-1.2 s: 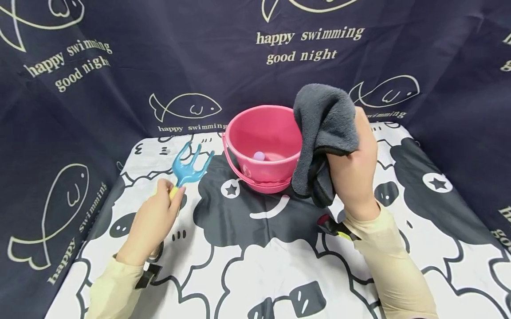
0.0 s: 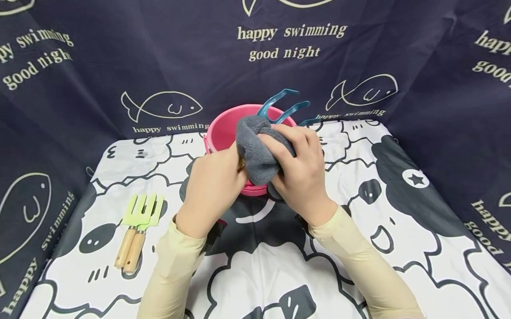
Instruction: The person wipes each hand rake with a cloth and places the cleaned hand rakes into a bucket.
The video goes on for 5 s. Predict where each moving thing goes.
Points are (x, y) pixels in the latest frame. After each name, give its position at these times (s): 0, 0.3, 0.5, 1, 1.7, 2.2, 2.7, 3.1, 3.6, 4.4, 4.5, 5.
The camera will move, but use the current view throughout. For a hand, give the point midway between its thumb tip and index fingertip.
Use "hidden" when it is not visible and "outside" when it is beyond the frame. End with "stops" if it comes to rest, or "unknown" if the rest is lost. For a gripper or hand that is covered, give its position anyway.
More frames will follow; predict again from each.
gray cleaning cloth: (259, 149) (266, 145) (267, 145) (277, 142) (280, 141) (282, 139) (287, 132) (293, 128) (295, 127) (310, 119) (322, 117) (334, 115)
blue hand rake with yellow handle: (277, 110) (276, 108) (277, 107) (283, 103) (259, 155) (262, 156) (267, 150) (271, 148) (274, 147) (272, 146) (270, 144) (268, 144)
left hand: (243, 161) (254, 156) (257, 155) (256, 160) (257, 162) (258, 163) (258, 165) (262, 166) (266, 167) (261, 168) (259, 168) (256, 167)
right hand: (268, 143) (274, 138) (275, 136) (285, 132) (288, 129) (291, 128) (298, 120) (305, 117) (307, 116) (321, 110) (331, 105) (347, 105)

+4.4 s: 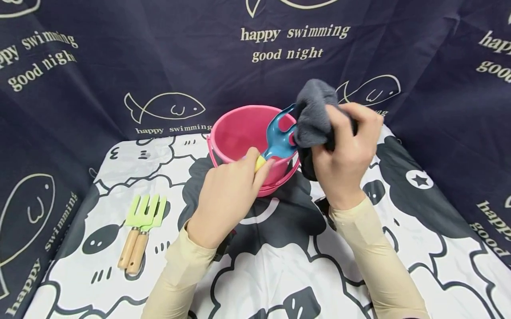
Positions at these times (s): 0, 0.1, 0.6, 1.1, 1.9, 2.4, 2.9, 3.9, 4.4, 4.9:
gray cleaning cloth: (315, 119) (326, 117) (339, 114) (284, 145) (277, 145) (284, 141) (287, 136) (301, 127) stops
blue hand rake with yellow handle: (276, 146) (274, 145) (272, 144) (259, 150) (256, 155) (262, 148) (266, 148) (276, 147) stops
left hand: (265, 169) (264, 168) (261, 167) (255, 163) (257, 160) (260, 162) (263, 164) (269, 166) stops
right hand: (326, 110) (336, 105) (352, 105) (291, 137) (286, 136) (294, 128) (298, 123) (313, 114) stops

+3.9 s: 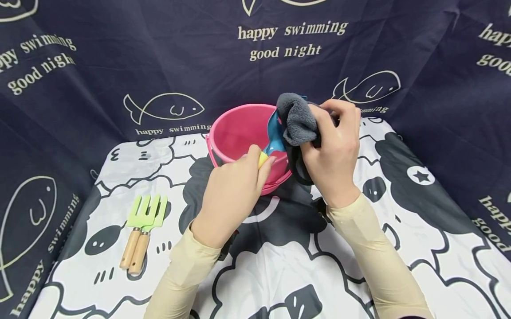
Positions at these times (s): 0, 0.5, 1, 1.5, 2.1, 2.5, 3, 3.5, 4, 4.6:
gray cleaning cloth: (298, 125) (298, 123) (299, 122) (300, 123) (307, 123) (305, 126) (270, 145) (272, 145) (277, 142) (293, 127)
blue hand rake with yellow handle: (274, 145) (274, 145) (274, 145) (273, 144) (267, 142) (267, 142) (250, 154) (251, 155) (256, 154) (270, 146)
left hand: (267, 165) (267, 165) (267, 167) (265, 166) (259, 164) (258, 164) (250, 160) (251, 160) (256, 163) (263, 167)
right hand: (310, 112) (309, 110) (311, 110) (312, 110) (317, 111) (314, 116) (281, 136) (281, 135) (285, 131) (304, 116)

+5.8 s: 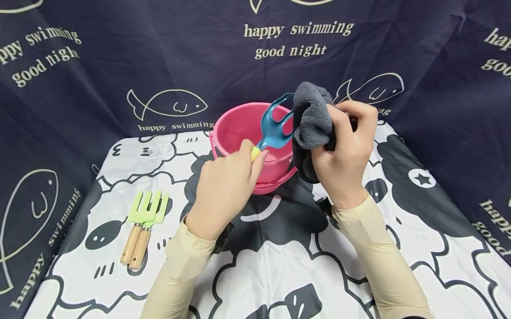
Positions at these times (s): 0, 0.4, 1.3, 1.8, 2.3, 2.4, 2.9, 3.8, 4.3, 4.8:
gray cleaning cloth: (312, 121) (330, 118) (295, 149) (273, 149) (272, 148) (274, 147) (284, 141) (312, 130) (325, 126) (343, 117)
blue hand rake with yellow handle: (270, 138) (263, 127) (264, 135) (287, 109) (298, 109) (299, 110) (306, 107) (281, 140) stops
left hand: (259, 160) (251, 151) (255, 148) (254, 151) (255, 155) (255, 154) (263, 151) (262, 154) (259, 155) (257, 156)
right hand: (325, 111) (344, 107) (306, 141) (287, 145) (284, 140) (285, 138) (293, 131) (317, 118) (331, 114) (350, 102)

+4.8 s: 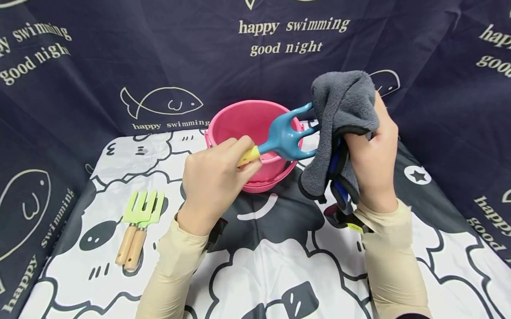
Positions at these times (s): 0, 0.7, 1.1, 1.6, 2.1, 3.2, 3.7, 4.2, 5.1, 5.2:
gray cleaning cloth: (339, 115) (344, 110) (347, 111) (371, 106) (368, 109) (279, 142) (290, 140) (314, 127) (321, 124) (323, 124)
blue hand rake with yellow handle: (277, 141) (276, 141) (276, 142) (273, 138) (272, 138) (258, 149) (265, 148) (278, 140) stops
right hand: (346, 100) (354, 109) (359, 102) (381, 91) (375, 98) (289, 133) (296, 129) (320, 115) (326, 113) (328, 112)

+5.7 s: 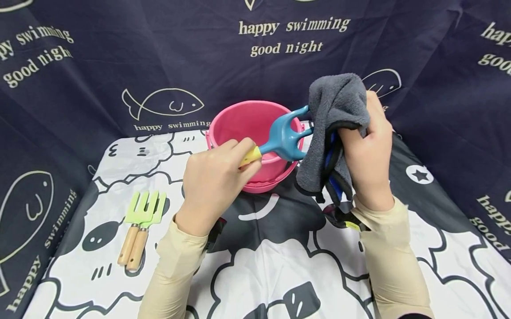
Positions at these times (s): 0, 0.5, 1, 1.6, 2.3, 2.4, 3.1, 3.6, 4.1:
gray cleaning cloth: (333, 115) (324, 103) (346, 104) (334, 110) (332, 109) (332, 107) (327, 109) (333, 107) (324, 109)
blue hand rake with yellow handle: (278, 141) (268, 129) (242, 110) (260, 145) (263, 153) stops
left hand: (254, 156) (246, 144) (228, 128) (249, 141) (261, 141) (255, 135) (134, 210) (137, 231) (138, 234)
right hand: (342, 105) (333, 91) (355, 93) (344, 101) (342, 98) (342, 98) (337, 99) (341, 99) (333, 103)

